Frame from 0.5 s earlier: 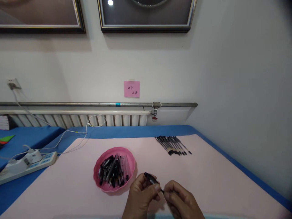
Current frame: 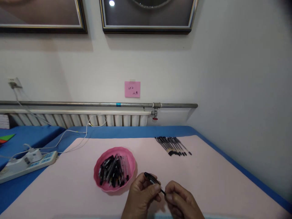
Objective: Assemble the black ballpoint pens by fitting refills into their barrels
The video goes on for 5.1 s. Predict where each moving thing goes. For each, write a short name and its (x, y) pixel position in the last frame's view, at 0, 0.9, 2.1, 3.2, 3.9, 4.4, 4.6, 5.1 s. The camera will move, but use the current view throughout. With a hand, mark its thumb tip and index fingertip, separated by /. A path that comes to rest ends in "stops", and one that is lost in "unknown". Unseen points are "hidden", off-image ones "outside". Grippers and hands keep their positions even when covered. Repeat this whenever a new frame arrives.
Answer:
black and clear pen cap: (152, 179) (139, 171) (145, 173) (150, 177) (149, 177) (151, 178) stops
left hand: (160, 183)/(156, 179) (138, 165)/(139, 164) (140, 166)/(141, 160) (154, 179)/(150, 168) (154, 178)/(151, 173) (156, 179)/(152, 176) stops
right hand: (165, 192)/(169, 197) (167, 188)/(170, 193) (165, 192)/(166, 198) (164, 191)/(165, 196) (161, 190)/(162, 194) (164, 193)/(166, 196) stops

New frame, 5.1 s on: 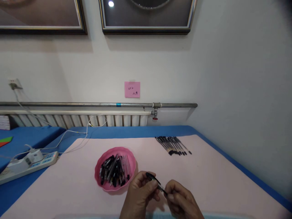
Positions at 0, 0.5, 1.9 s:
black and clear pen cap: (153, 178) (145, 173) (152, 191)
left hand: (157, 179)/(155, 175) (147, 172)/(145, 169) (155, 177)/(154, 180)
right hand: (168, 194)/(168, 195) (167, 193)/(168, 195) (160, 187)/(161, 189)

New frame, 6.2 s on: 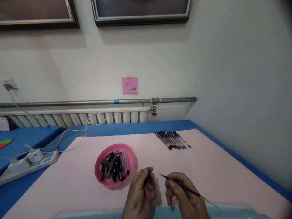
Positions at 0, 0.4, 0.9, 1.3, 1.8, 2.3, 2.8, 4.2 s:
black and clear pen cap: (150, 179) (149, 176) (151, 176) (156, 174) (155, 172) (161, 185) (161, 180) (173, 159)
black ink refill: (189, 190) (181, 193) (171, 192) (174, 192) (172, 189) (158, 187) (152, 184) (149, 175)
left hand: (149, 168)/(150, 168) (148, 169)/(150, 167) (149, 168)/(148, 165) (160, 178)/(157, 173) (157, 175)/(157, 174) (162, 189)/(161, 188) (159, 189)/(160, 189) (152, 170)/(152, 169)
right hand: (170, 179)/(168, 180) (165, 181)/(161, 182) (160, 188)/(157, 182) (162, 181)/(159, 181) (162, 180)/(158, 173) (156, 193)/(152, 170) (160, 183)/(157, 182) (172, 159)/(170, 161)

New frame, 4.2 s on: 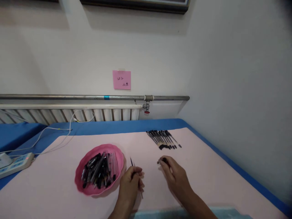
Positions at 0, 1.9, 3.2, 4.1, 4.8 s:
black and clear pen cap: (162, 161) (148, 177) (147, 179) (148, 179) (149, 181)
black ink refill: (136, 178) (141, 184) (139, 180) stops
left hand: (141, 173)/(140, 171) (148, 178)/(149, 181) (149, 180)/(150, 178) (149, 180)/(150, 179) (147, 183)/(151, 182)

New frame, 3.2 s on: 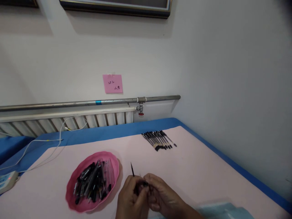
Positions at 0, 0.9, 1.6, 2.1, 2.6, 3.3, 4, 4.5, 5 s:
black and clear pen cap: (144, 184) (145, 185) (147, 186) (149, 182) (149, 180) (148, 180) (146, 180) (147, 181) (116, 163)
black ink refill: (136, 186) (136, 186) (137, 188) (136, 187) (136, 189) (139, 195) (137, 192) (138, 193) (104, 180)
left hand: (146, 185)/(147, 183) (146, 186)/(147, 184) (144, 188)/(148, 187) (142, 185)/(145, 181) (142, 182)/(144, 184) (147, 184)/(148, 190) (145, 184)/(146, 188) (145, 186)/(146, 188) (117, 169)/(119, 167)
right hand: (144, 174)/(148, 182) (145, 175)/(144, 185) (144, 176)/(144, 181) (148, 173)/(151, 178) (150, 175)/(147, 172) (150, 176)/(145, 170) (150, 176)/(143, 171) (149, 176)/(144, 172) (147, 177)/(143, 177)

